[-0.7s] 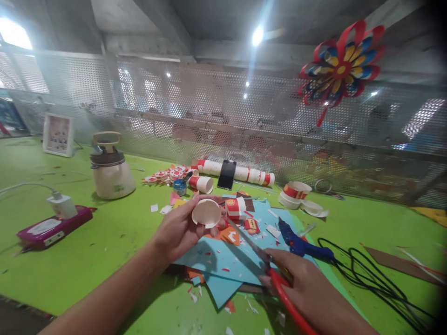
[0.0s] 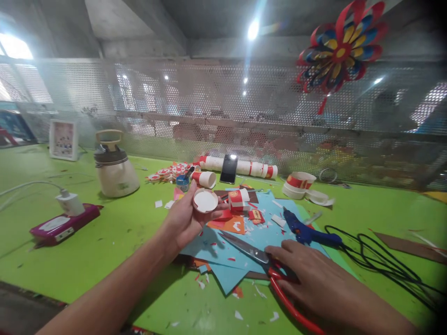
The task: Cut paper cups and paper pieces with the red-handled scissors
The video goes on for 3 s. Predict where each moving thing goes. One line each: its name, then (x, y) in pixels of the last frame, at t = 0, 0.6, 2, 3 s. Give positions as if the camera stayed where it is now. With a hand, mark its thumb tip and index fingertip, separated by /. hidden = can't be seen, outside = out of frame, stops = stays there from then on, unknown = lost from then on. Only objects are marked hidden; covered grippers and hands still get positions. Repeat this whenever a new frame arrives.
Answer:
round paper cup base with red pattern: (205, 202) (208, 202) (215, 204) (222, 223)
left hand: (198, 184)/(212, 190) (198, 186)/(213, 185) (207, 183)/(219, 186) (215, 197)/(229, 201)
right hand: (279, 277)/(269, 263) (267, 258)/(265, 264) (259, 252)/(264, 259) (272, 230)/(272, 229)

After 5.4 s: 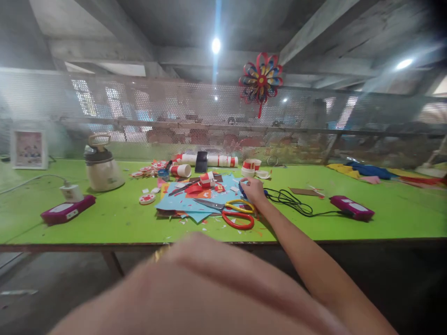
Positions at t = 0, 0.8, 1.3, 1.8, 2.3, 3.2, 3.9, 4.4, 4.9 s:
cut red and white paper cup wall: (207, 180) (207, 180) (203, 179) (198, 178) (199, 184) (245, 156) hidden hidden hidden

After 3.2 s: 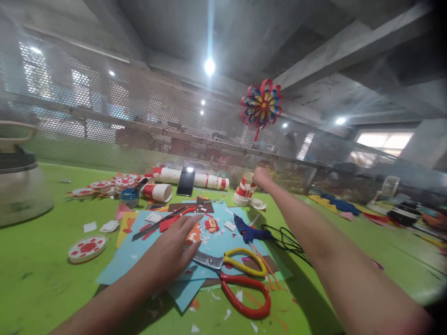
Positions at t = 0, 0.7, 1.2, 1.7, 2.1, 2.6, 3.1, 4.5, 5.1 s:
cut red and white paper cup wall: (247, 184) hidden hidden hidden (242, 190) (238, 192) stops
left hand: (198, 239)/(205, 218) (199, 252)/(208, 237) (200, 253)/(207, 241) (199, 256)/(205, 250) (200, 255)/(204, 252) (201, 254)/(203, 253) (201, 258)/(203, 258) (199, 263)/(197, 263) (198, 261)/(196, 262)

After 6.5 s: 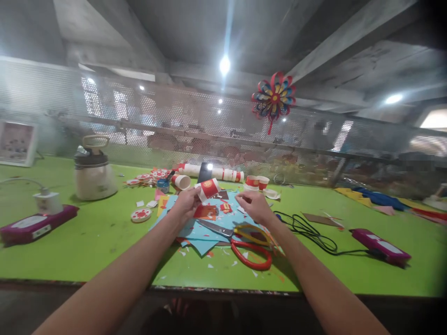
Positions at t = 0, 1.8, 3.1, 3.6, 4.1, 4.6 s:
red and yellow handled scissors: (233, 235) (240, 190) (237, 197) (236, 200) (232, 199) (219, 209)
red and white paper cup: (207, 190) (218, 199) (228, 213) (228, 214) (176, 173) (176, 172)
left hand: (204, 187)/(203, 187) (204, 183)/(209, 183) (225, 206)/(231, 201) (225, 208)/(229, 202) (181, 170)/(181, 169) (179, 168)/(182, 167)
right hand: (233, 201)/(234, 200) (225, 187)/(224, 181) (227, 194)/(222, 192) (226, 193)/(222, 193) (223, 196)/(220, 195) (209, 213)/(212, 220)

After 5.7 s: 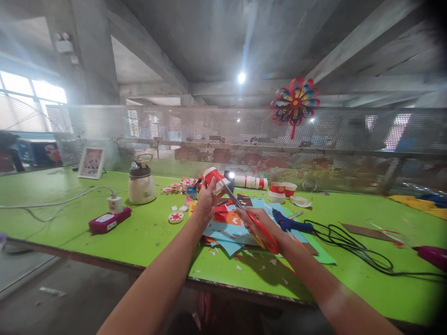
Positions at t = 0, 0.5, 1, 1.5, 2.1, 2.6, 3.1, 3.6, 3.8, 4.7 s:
red and yellow handled scissors: (244, 211) (245, 212) (244, 212) (244, 212) (244, 211) (246, 217) (251, 217) (252, 206) (248, 209) (247, 207)
red and white paper cup: (213, 180) (215, 180) (219, 182) (221, 184) (222, 184) (220, 187) (219, 192) (212, 183) (215, 182) (226, 185)
left hand: (216, 178)/(215, 176) (217, 179)/(217, 177) (221, 180)/(222, 179) (221, 181)/(222, 180) (223, 182)/(224, 181) (211, 178)/(218, 176) (217, 192)/(218, 178) (212, 184)/(208, 176) (216, 188)/(212, 176) (225, 190)/(221, 179)
right hand: (236, 213)/(239, 223) (235, 215)/(239, 223) (236, 214)/(237, 221) (235, 214)/(237, 221) (233, 214)/(232, 211) (236, 218)/(240, 224) (246, 224)/(245, 224) (247, 216)/(246, 213) (246, 216)/(246, 212) (250, 214)/(248, 203)

